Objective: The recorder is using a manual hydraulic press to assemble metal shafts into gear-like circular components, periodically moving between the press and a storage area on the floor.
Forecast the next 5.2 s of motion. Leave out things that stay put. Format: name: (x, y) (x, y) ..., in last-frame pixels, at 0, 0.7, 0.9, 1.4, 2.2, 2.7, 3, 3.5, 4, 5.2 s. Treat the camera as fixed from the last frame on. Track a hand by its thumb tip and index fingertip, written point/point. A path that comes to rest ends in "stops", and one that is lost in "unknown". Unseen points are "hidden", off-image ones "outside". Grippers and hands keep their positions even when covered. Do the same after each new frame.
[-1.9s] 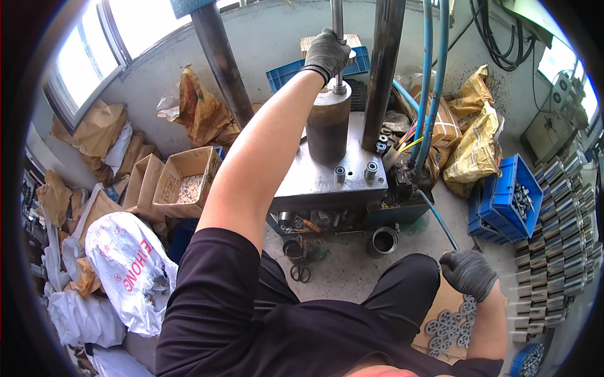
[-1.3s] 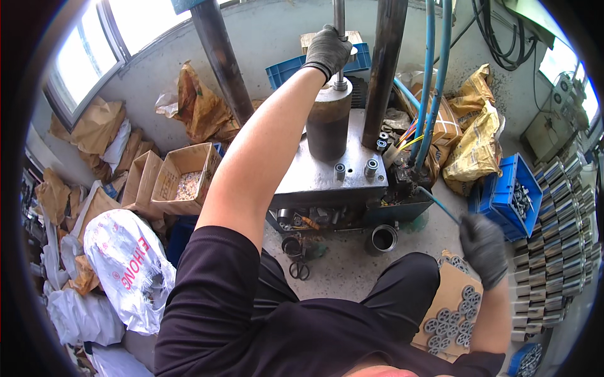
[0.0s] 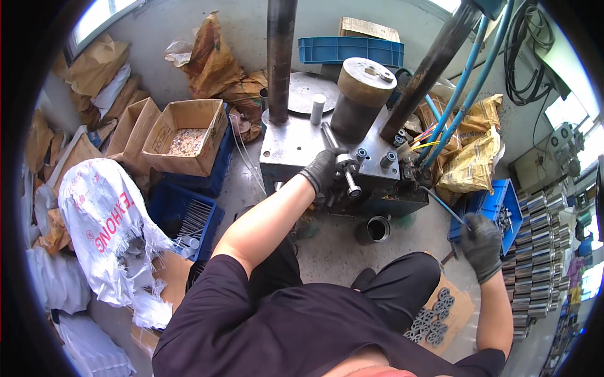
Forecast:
blue press lever with ball knob: (447, 207) (457, 216) stops
steel shaft with fitted gear: (346, 168) (361, 209) (367, 216) (340, 260) (349, 248) (432, 243) (464, 322) outside outside hidden
left hand: (345, 147)/(352, 158) (357, 200)/(356, 193) (345, 196)/(350, 186) (326, 267)/(329, 254) (341, 253)/(340, 245) (347, 217)/(349, 212) (344, 231)/(350, 228) (328, 232)/(334, 228) (324, 235)/(329, 232) (207, 274)/(208, 273)
right hand: (470, 222)/(471, 216) (363, 231)/(357, 230) (366, 236)/(364, 236) (368, 271)/(365, 265) (371, 262)/(362, 250) (433, 248)/(437, 243) (468, 321)/(471, 324) outside outside (391, 225)/(389, 213)

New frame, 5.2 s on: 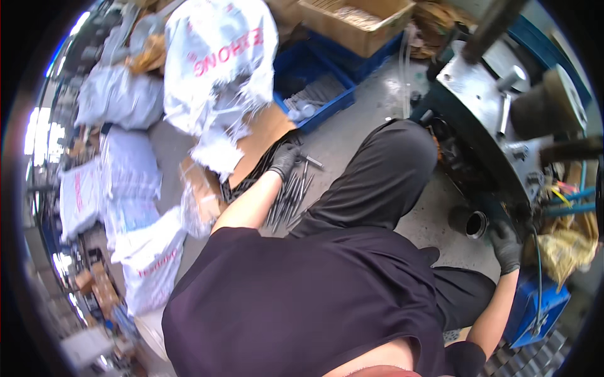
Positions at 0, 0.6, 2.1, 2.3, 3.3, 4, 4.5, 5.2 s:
steel shaft: hidden (297, 156) (493, 81) (504, 91) (521, 173) (507, 233) (457, 311) (392, 342)
left hand: (298, 148)/(300, 148) (318, 168)/(315, 161) (489, 99)/(489, 90) (494, 110)/(492, 104) (502, 173)/(505, 164) (458, 91)/(455, 63) (461, 158)/(479, 153) (459, 137)/(465, 137)
right hand: (491, 232)/(496, 220) (491, 240)/(490, 234) (528, 178)/(535, 173) (529, 178)/(535, 174) (542, 187)/(541, 174) (505, 226)/(500, 222) (463, 304)/(457, 300) (394, 354)/(394, 346)

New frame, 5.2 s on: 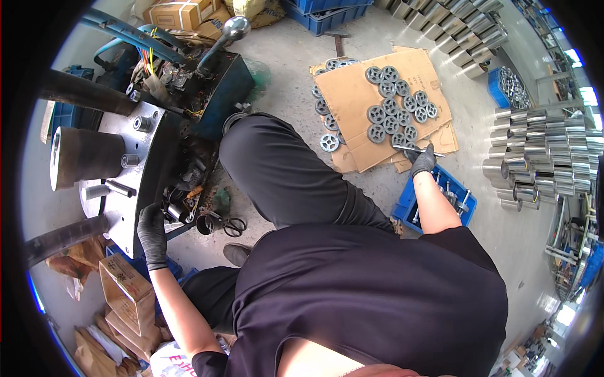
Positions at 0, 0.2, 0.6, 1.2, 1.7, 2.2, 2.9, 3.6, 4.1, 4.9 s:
steel shaft: (418, 151) (426, 154) (432, 153) (423, 152) (426, 154) (424, 155) (396, 167) (389, 159) (403, 123) hidden
round gray metal gear: (412, 154) (412, 154) (412, 154) (412, 154) (412, 154) (412, 154) (401, 166) (390, 159) (397, 142) hidden
left hand: (160, 212)/(158, 205) (166, 214)/(164, 203) (179, 214)/(177, 204) (180, 217)/(177, 208) (186, 212)/(185, 206) (186, 213)/(186, 208) (184, 219)/(184, 212) (195, 220)/(190, 209) (227, 222)/(223, 211) (237, 216)/(231, 203)
right hand: (432, 144)/(422, 146) (437, 147)/(430, 151) (436, 146)/(433, 149) (427, 145)/(427, 146) (430, 147)/(429, 151) (427, 147)/(425, 149) (389, 162)/(392, 164) (384, 153)/(392, 154) (385, 143)/(388, 139) (371, 152)/(376, 138)

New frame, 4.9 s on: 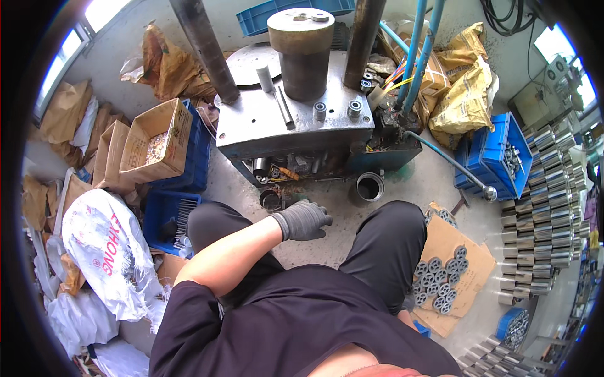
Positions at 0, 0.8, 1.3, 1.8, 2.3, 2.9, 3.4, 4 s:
blue press lever with ball knob: (450, 160) (450, 160) (432, 148) (438, 150) (439, 151) (437, 148) (435, 145) (434, 168)
steel sleeve tube: (284, 107) (284, 107) (286, 107) (286, 108) (293, 104) outside outside outside
steel shaft: hidden (319, 148) (314, 159) (304, 149) (304, 156) (267, 1) outside (301, 1)
round gray metal gear: hidden (336, 184) (326, 191) (317, 170) (312, 174) (275, 18) (308, 17) (309, 19)
left hand: (321, 234)/(326, 223) (340, 164)/(341, 157) (327, 167)/(331, 170) (314, 147)/(318, 153) (315, 158)/(314, 159) (283, 1)/outside (312, 5)/(307, 6) (316, 3)/outside
right hand: (403, 288)/(415, 283) (358, 170)/(360, 159) (461, 171)/(464, 165) (461, 173)/(459, 138) (460, 169)/(457, 152) (458, 167)/(455, 150) (455, 170)/(451, 154) (443, 219)/(440, 204)

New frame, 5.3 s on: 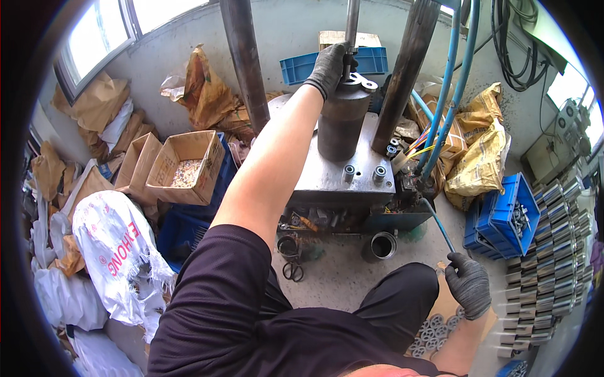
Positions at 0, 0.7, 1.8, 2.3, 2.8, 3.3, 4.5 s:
blue press lever with ball knob: (442, 229) (442, 227) (444, 236) (444, 233) (456, 206) (450, 218) (445, 230)
steel sleeve tube: (352, 23) (353, 25) (354, 31) (352, 34) (350, 37) (349, 36) (350, 46)
left hand: (346, 43)/(356, 54) (344, 44)/(355, 53) (359, 63)/(350, 45) (356, 64)/(349, 49) (361, 64)/(352, 56) (353, 57)/(352, 54) (342, 56)/(353, 56)
right hand: (451, 269)/(452, 256) (455, 267)/(455, 261) (447, 287)/(444, 282) (449, 282)/(447, 276) (489, 194)/(490, 188) (480, 230)/(477, 216) (452, 274)/(450, 268)

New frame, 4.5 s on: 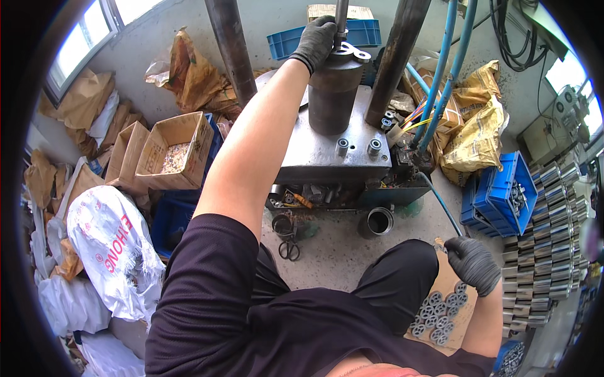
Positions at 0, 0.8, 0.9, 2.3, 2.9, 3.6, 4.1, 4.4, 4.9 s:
blue press lever with ball knob: (444, 206) (445, 207) (445, 207) (462, 151) (460, 153) (451, 182) (437, 219) stops
left hand: (332, 28)/(343, 27) (336, 28)/(347, 28) (336, 28)/(346, 28) (326, 30)/(324, 32) (322, 175)/(322, 144) (321, 163)/(320, 155) (346, 233)/(348, 222) (344, 218)/(349, 213) (342, 228)/(348, 216)
right hand: (452, 252)/(449, 246) (456, 249)/(453, 240) (457, 248)/(453, 239) (484, 90)/(491, 93) (485, 96)/(491, 100) (491, 158)/(495, 157) (403, 200)/(405, 186) (357, 158)/(356, 144) (353, 158)/(355, 149)

